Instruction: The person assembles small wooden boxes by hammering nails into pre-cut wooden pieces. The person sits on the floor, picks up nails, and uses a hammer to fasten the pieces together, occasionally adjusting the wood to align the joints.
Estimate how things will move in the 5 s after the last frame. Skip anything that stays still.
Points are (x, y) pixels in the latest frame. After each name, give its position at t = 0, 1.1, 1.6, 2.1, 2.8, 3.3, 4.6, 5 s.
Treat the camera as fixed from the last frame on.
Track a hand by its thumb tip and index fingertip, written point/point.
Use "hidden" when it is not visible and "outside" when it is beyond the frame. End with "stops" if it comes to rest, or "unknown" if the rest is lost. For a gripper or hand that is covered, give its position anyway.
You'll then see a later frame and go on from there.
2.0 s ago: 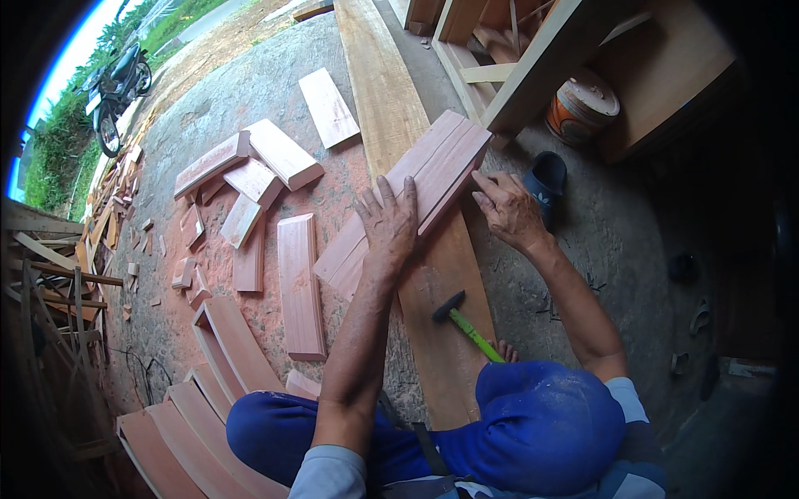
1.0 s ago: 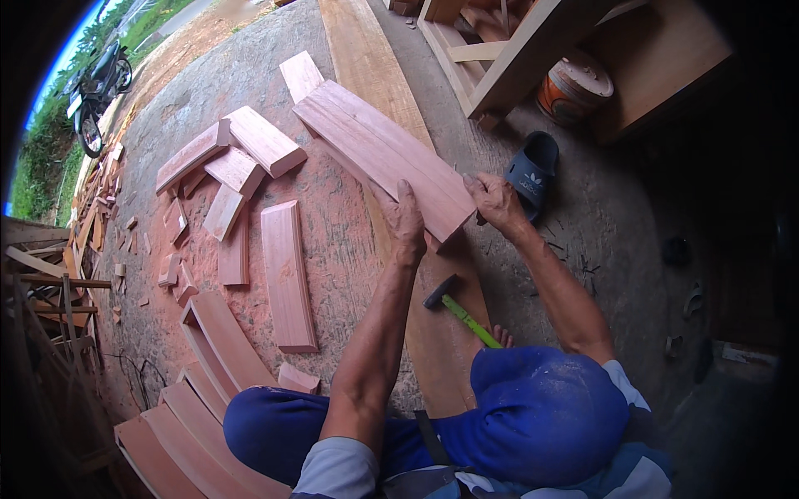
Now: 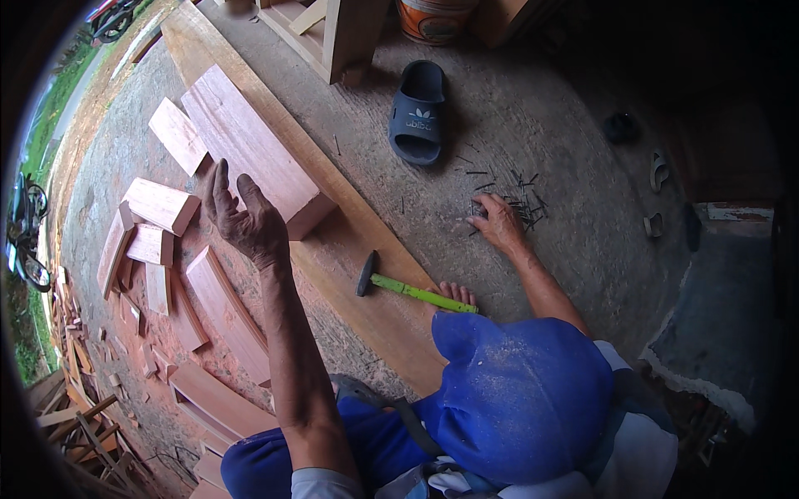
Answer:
left hand: (242, 177)/(221, 161) (351, 180)/(356, 158) (385, 186)/(387, 182) (360, 183)/(368, 185) (372, 205)/(377, 212) (388, 200)/(389, 195) (396, 205)/(401, 204) (401, 209)/(403, 212)
right hand: (473, 216)/(477, 202) (477, 222)/(486, 220) (399, 186)/(395, 185) (390, 193)/(382, 185) (407, 254)/(403, 247) (488, 230)/(488, 226) (409, 204)/(411, 180) (411, 200)/(414, 180)

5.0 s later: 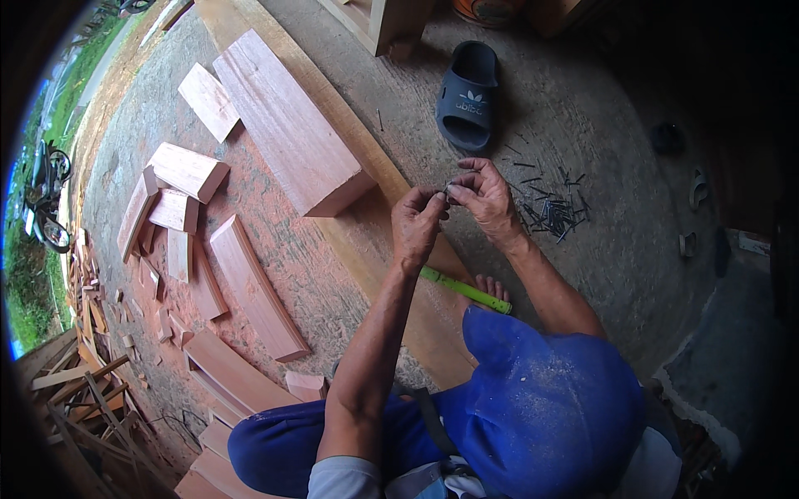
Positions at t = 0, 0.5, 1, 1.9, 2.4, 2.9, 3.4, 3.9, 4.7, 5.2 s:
green-handled hammer: (457, 286) (457, 286) (457, 286) (457, 286) (457, 286) (457, 286) (419, 271) (436, 230) (345, 158) (357, 153)
small metal nail: hidden hidden hidden hidden (540, 207) (493, 196) (311, 157) (340, 154) hidden hidden
left hand: (442, 195)/(444, 198) (441, 195)/(442, 200) (441, 189)/(439, 176) (455, 210)/(458, 199) (466, 213)/(465, 197) (492, 211)/(493, 197) (316, 161)/(318, 155) (344, 160)/(342, 156) (350, 159)/(348, 154) (323, 151)/(296, 133)
right hand: (453, 187)/(458, 165) (455, 191)/(456, 175) (529, 199)/(529, 192) (494, 208)/(494, 207) (537, 220)/(541, 216) (497, 195)/(498, 198) (434, 291)/(430, 266) (460, 246)/(448, 217) (433, 177)/(392, 133) (439, 186)/(405, 129)

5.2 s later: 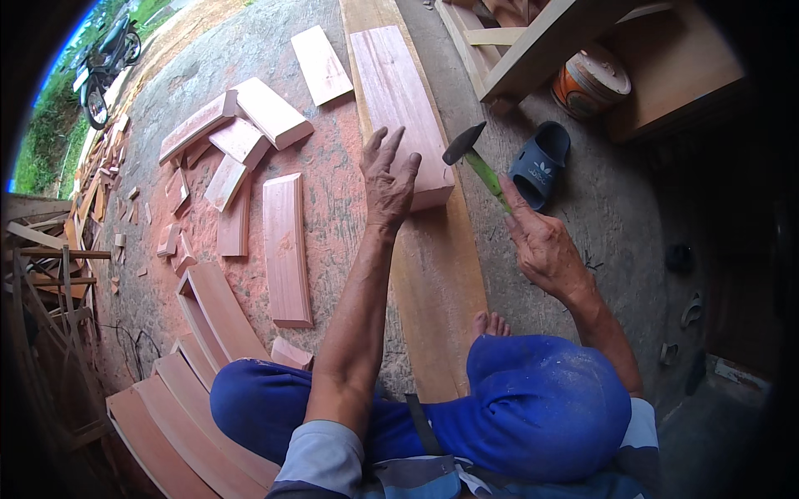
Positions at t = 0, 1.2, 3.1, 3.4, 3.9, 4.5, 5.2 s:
green-handled hammer: (482, 168) (478, 188) (484, 297) stops
left hand: (419, 157)/(402, 131) (420, 153)/(386, 133) (365, 157)/(354, 142) (503, 206)/(506, 204) (488, 229)/(485, 220) (481, 221)/(481, 213) (484, 223)/(482, 217)
right hand: (511, 221)/(507, 169) (506, 234)/(498, 191) (586, 252)/(586, 252) (533, 206)/(530, 205) (495, 218)/(491, 221) (580, 257)/(582, 257) (583, 268)/(586, 272)

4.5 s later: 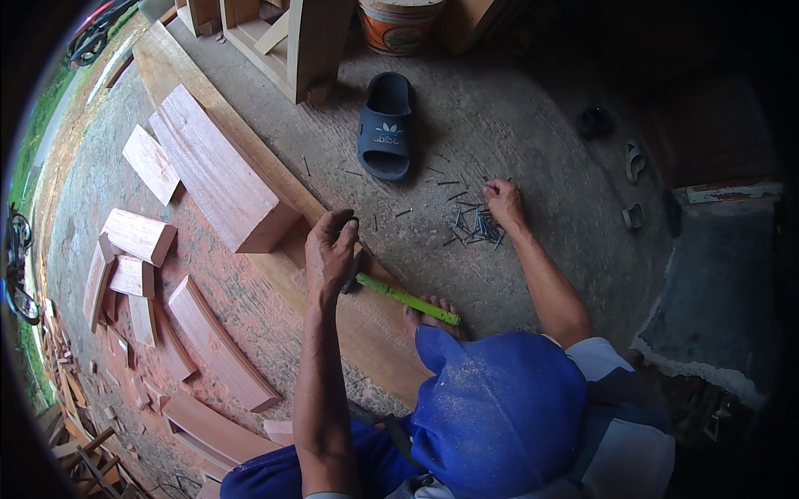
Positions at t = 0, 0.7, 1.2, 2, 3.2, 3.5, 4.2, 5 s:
green-handled hammer: (397, 294) (397, 294) (397, 294) (370, 274) (211, 244) (118, 226) (204, 266) (214, 262)
small metal nail: hidden (509, 180) (394, 211) (238, 219) (248, 215) (247, 223) hidden hidden
left hand: (353, 222)/(351, 212) (356, 223)/(355, 215) (387, 212)/(394, 213) (237, 228)/(238, 218) (244, 225)/(241, 214) (215, 213)/(232, 212) (232, 206)/(246, 219) (228, 206)/(247, 215)
right hand: (485, 185)/(488, 183) (496, 193)/(501, 193) (397, 217)/(396, 218) (390, 285)/(390, 271) (295, 231)/(252, 196) (258, 214)/(200, 147) (292, 235)/(239, 204) (305, 227)/(244, 209)

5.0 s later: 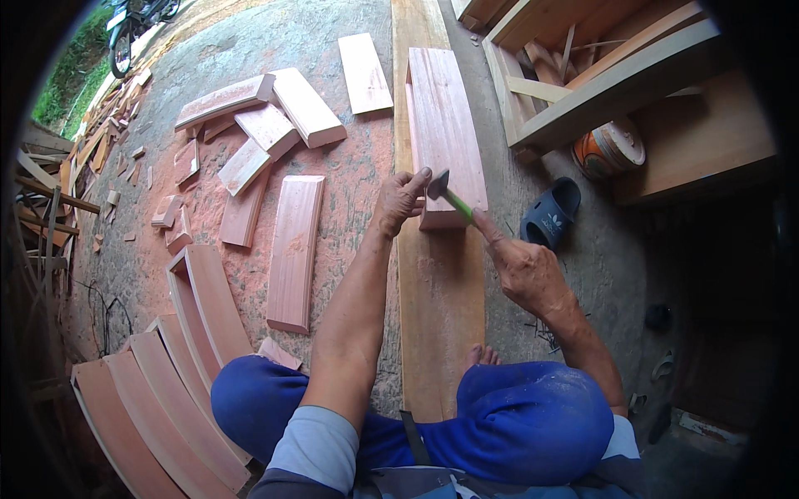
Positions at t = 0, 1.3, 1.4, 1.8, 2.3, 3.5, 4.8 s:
pink wooden box frame: (444, 131) (422, 141) (427, 145) (426, 149) (406, 158) (426, 165) (196, 370)
green-handled hammer: (457, 203) (479, 303) (480, 299) (483, 312) stops
left hand: (429, 167)/(426, 185) (422, 212)/(409, 202) (404, 187)/(399, 184) (350, 193)/(369, 196) (358, 199)/(368, 202) (419, 174)/(418, 183) (210, 392)/(195, 396)
right hand: (500, 239)/(491, 193) (475, 332)/(481, 308) (481, 322)/(486, 299) (434, 204)/(459, 180) (433, 209)/(437, 184) (476, 284)/(489, 259) (475, 277)/(485, 249)

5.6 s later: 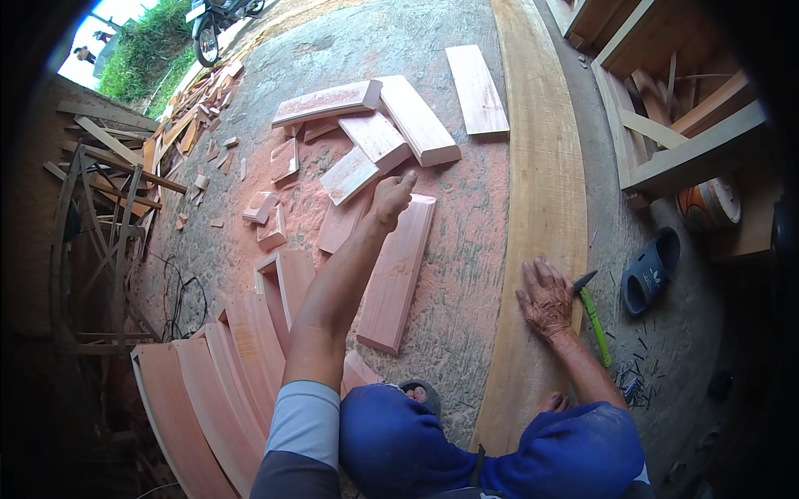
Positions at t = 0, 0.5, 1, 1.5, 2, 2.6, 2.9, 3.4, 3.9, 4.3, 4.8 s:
long mitred wooden plank: (418, 120) (434, 145) (482, 268) (513, 288) (483, 320) (537, 307) (541, 309) (532, 306) (532, 305) (524, 303) (523, 305)
long mitred wooden plank: (397, 274) (397, 274) (397, 274) (395, 278) (466, 318) (523, 309) (526, 309) (522, 308) (523, 307) (516, 308) (514, 310)
left hand: (414, 173)/(412, 186) (431, 182)/(436, 188) (488, 349)/(484, 338) (413, 307)/(381, 268) (478, 336)/(470, 297) (534, 326)/(519, 273) (518, 235)/(504, 215) (517, 198)/(509, 188) (517, 190)/(509, 183) (500, 179)/(498, 182) (494, 178)/(495, 182)
right hand: (523, 293)/(528, 265) (524, 293)/(530, 267) (474, 322)/(504, 264) (524, 317)/(512, 296) (480, 365)/(495, 313) (533, 351)/(547, 305) (531, 395)/(551, 342) (521, 399)/(539, 363) (518, 397)/(535, 361) (514, 393)/(530, 357) (511, 395)/(525, 365)

